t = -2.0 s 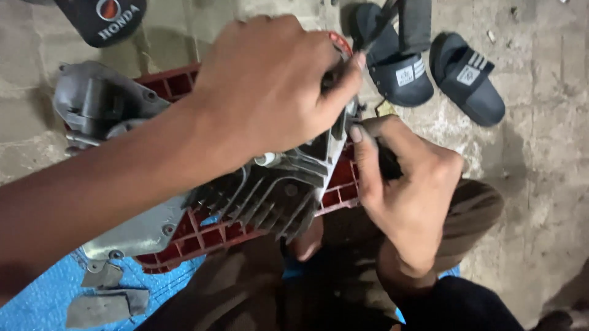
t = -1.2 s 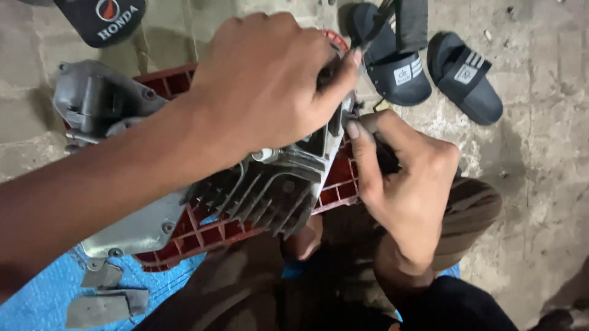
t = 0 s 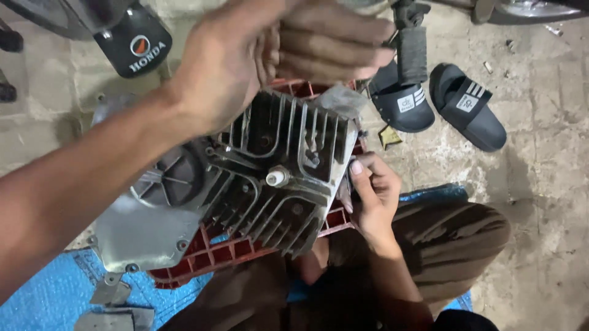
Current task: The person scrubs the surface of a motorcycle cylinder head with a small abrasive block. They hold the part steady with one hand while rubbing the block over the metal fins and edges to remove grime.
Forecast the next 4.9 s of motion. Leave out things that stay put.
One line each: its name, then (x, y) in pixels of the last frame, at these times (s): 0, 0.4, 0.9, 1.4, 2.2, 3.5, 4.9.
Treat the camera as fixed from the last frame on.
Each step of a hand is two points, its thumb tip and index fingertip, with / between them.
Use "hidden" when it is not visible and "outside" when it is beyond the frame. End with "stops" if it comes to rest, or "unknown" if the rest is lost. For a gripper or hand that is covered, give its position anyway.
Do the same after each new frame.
small flat gray scraper blade: (351, 182) (357, 177) (359, 166) (357, 167) (370, 159) (369, 132) (359, 167)
left hand: outside/(377, 36) (354, 39)/(351, 39) outside outside/(441, 2) (367, 85)/(340, 88) (356, 68)/(331, 91) (355, 75)/(336, 94)
right hand: (355, 167)/(350, 175) (366, 168)/(359, 167) (380, 162)/(360, 144) (366, 161)/(357, 146) (410, 154)/(366, 138) (370, 135)/(372, 140) (364, 167)/(356, 169)

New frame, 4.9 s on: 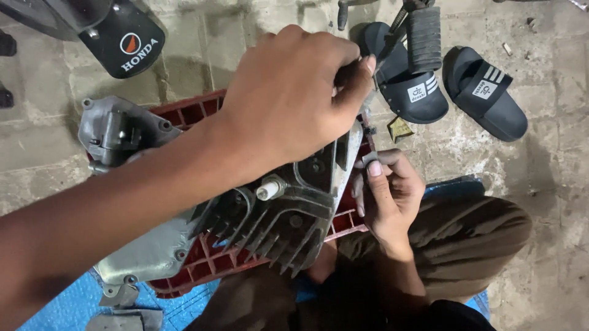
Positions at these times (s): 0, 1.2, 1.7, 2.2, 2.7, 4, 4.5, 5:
small flat gray scraper blade: (369, 164) (372, 160) (370, 158) (369, 159) (367, 158) (367, 155) (370, 151) (377, 149)
left hand: (363, 64)/(342, 87) (362, 66)/(338, 90) (359, 66)/(336, 89) (363, 65)/(338, 88) (361, 64)/(336, 85) (365, 61)/(349, 73) (365, 83)/(350, 77) (363, 82)/(344, 90)
right hand: (375, 164)/(366, 167) (374, 164)/(367, 163) (372, 162)/(364, 157) (372, 163)/(366, 158) (368, 163)/(362, 160) (372, 158)/(363, 156) (376, 156)/(366, 153) (377, 155)/(369, 153)

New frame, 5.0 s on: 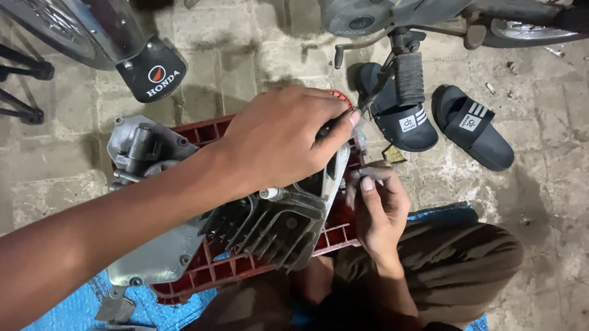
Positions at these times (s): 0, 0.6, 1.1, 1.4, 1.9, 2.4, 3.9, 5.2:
small flat gray scraper blade: (365, 176) (379, 181) (361, 167) (356, 168) (354, 164) (352, 172) (365, 158) (353, 153)
left hand: (347, 119)/(334, 125) (349, 120)/(331, 130) (343, 117)/(330, 125) (343, 115)/(326, 127) (341, 117)/(321, 134) (338, 115)/(315, 135) (338, 116)/(325, 121) (339, 118)/(324, 124)
right hand: (365, 181)/(358, 179) (382, 167)/(388, 168) (362, 135)/(367, 161) (360, 135)/(366, 160) (360, 128)/(364, 149) (355, 138)/(360, 154) (369, 118)/(376, 146) (358, 111)/(370, 139)

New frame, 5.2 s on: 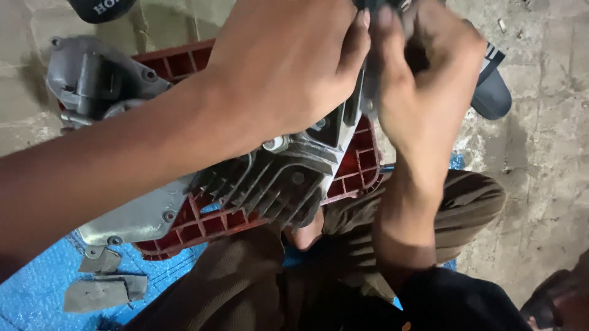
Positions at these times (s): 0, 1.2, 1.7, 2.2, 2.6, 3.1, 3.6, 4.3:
small flat gray scraper blade: (370, 78) (367, 90) (377, 90) (368, 96) (366, 80) (368, 96) (363, 84) (369, 97)
left hand: (361, 22)/(338, 33) (354, 30)/(338, 31) (357, 24)/(339, 31) (357, 26)/(341, 20) (358, 24)/(346, 24) (356, 24)/(338, 27) (354, 26)/(347, 25) (356, 29)/(338, 33)
right hand: (384, 17)/(395, 59) (378, 29)/(387, 71) (391, 28)/(398, 73) (378, 40)/(391, 81) (375, 19)/(379, 54) (379, 39)/(391, 76) (373, 22)/(385, 56) (381, 39)/(392, 74)

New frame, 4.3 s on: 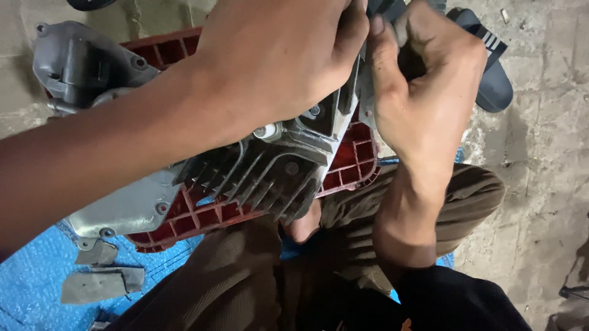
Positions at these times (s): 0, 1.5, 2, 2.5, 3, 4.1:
small flat gray scraper blade: (367, 87) (364, 85) (373, 61) (367, 126) (357, 146) (348, 143)
left hand: (354, 15)/(336, 19) (352, 15)/(334, 18) (350, 15)/(337, 16) outside/(320, 13) outside/(324, 12) outside/(361, 14)
right hand: (380, 26)/(391, 63) (377, 22)/(386, 61) (405, 7)/(419, 13) (388, 105)/(379, 121) (367, 124)/(371, 146) (354, 122)/(361, 140)

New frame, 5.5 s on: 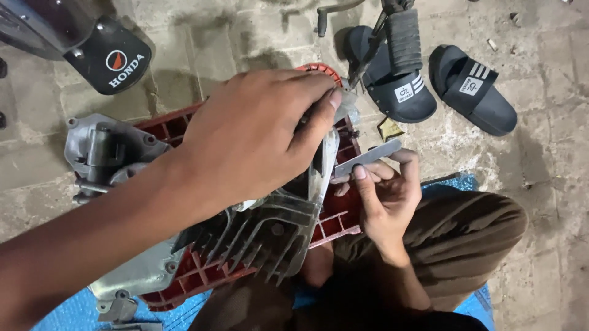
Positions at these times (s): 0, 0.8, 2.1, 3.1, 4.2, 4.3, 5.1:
small flat gray scraper blade: (366, 158) (368, 167) (372, 174) (361, 174) (347, 177) (346, 177) (355, 172)
right hand: (357, 174)/(384, 161) (375, 172)/(382, 173) (364, 176)/(344, 182) (350, 175)/(339, 165) (350, 174)/(336, 159) (340, 180)/(337, 159) (354, 173)/(356, 159)

